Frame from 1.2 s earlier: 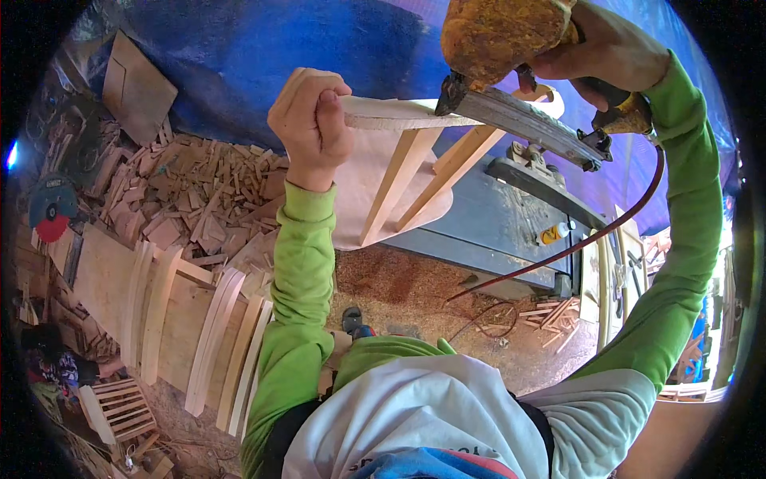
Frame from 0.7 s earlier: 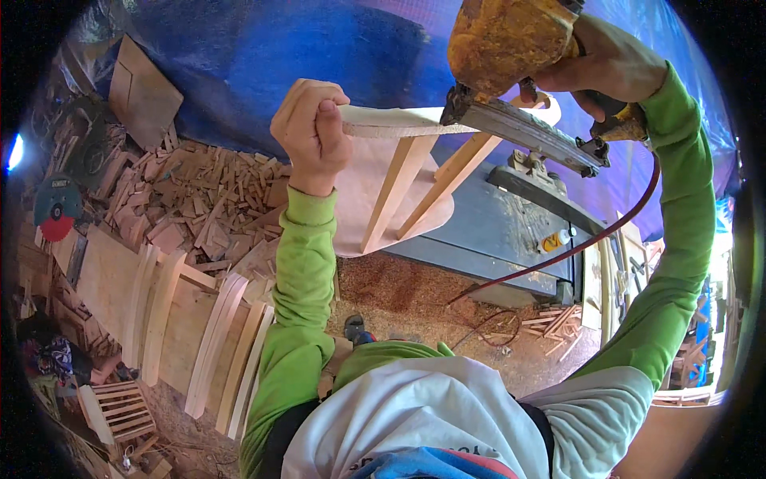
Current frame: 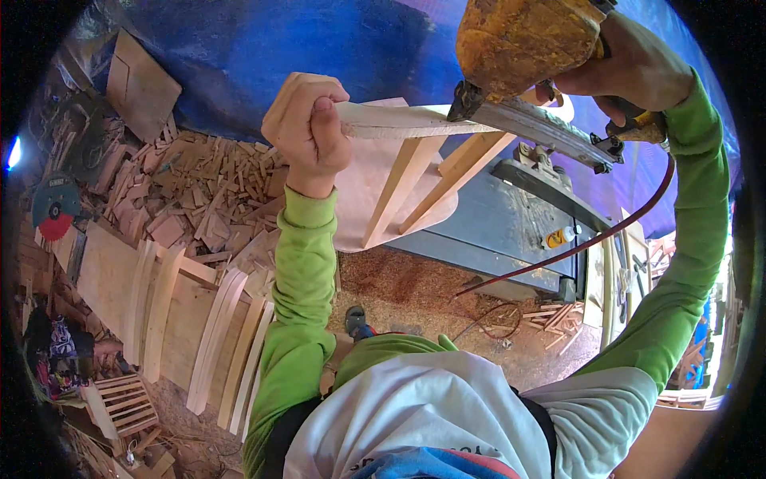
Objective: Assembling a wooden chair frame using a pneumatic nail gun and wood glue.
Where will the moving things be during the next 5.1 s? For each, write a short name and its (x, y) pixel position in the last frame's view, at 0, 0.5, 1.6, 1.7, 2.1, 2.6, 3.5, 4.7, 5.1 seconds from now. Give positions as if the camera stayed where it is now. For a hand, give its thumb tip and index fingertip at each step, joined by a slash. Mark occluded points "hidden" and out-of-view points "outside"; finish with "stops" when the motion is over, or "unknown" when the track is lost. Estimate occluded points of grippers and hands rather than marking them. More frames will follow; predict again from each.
yellow pneumatic nail gun: (551, 79) (548, 77) (535, 66) (536, 66) (539, 71) (599, 195) (492, 230) stops
left hand: (329, 91)/(337, 92) (325, 87)/(335, 90) (326, 91)/(335, 92) (325, 91)/(335, 91) (313, 87)/(326, 89) (315, 92)/(331, 87) (347, 242)/(328, 235) (249, 320)/(243, 317) (241, 348)/(233, 343)
right hand: (566, 82)/(546, 48) (561, 81)/(537, 52) (539, 74)/(517, 55) (540, 70)/(516, 49) (544, 77)/(524, 56) (616, 225)/(607, 196) (485, 235)/(489, 204) (453, 263)/(464, 238) (447, 268)/(453, 252)

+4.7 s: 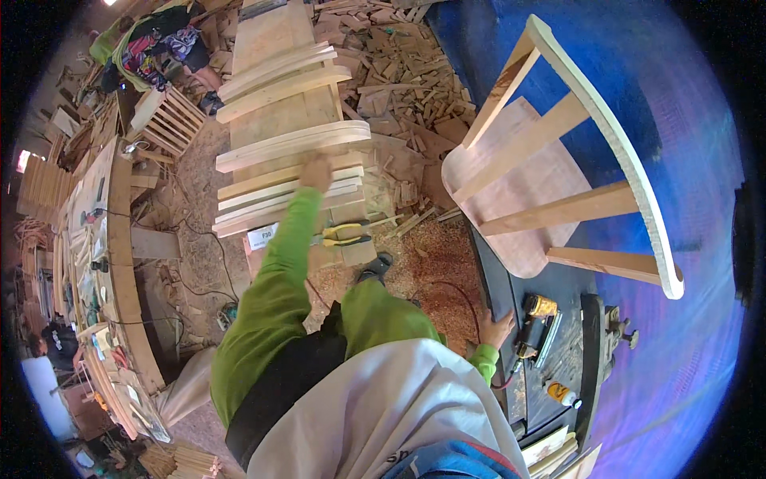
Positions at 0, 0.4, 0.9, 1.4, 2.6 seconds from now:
tan wooden slat: (287, 176) (278, 173) (517, 90) (639, 284) (590, 258)
left hand: (331, 166)/(330, 160) (302, 174)/(301, 165) (410, 162)/(418, 127) (582, 276)/(582, 262) (635, 269)/(646, 210)
right hand: (488, 312)/(515, 307) (481, 310)/(497, 307) (486, 279)/(492, 270) (494, 268)/(503, 258) (488, 254)/(500, 246)

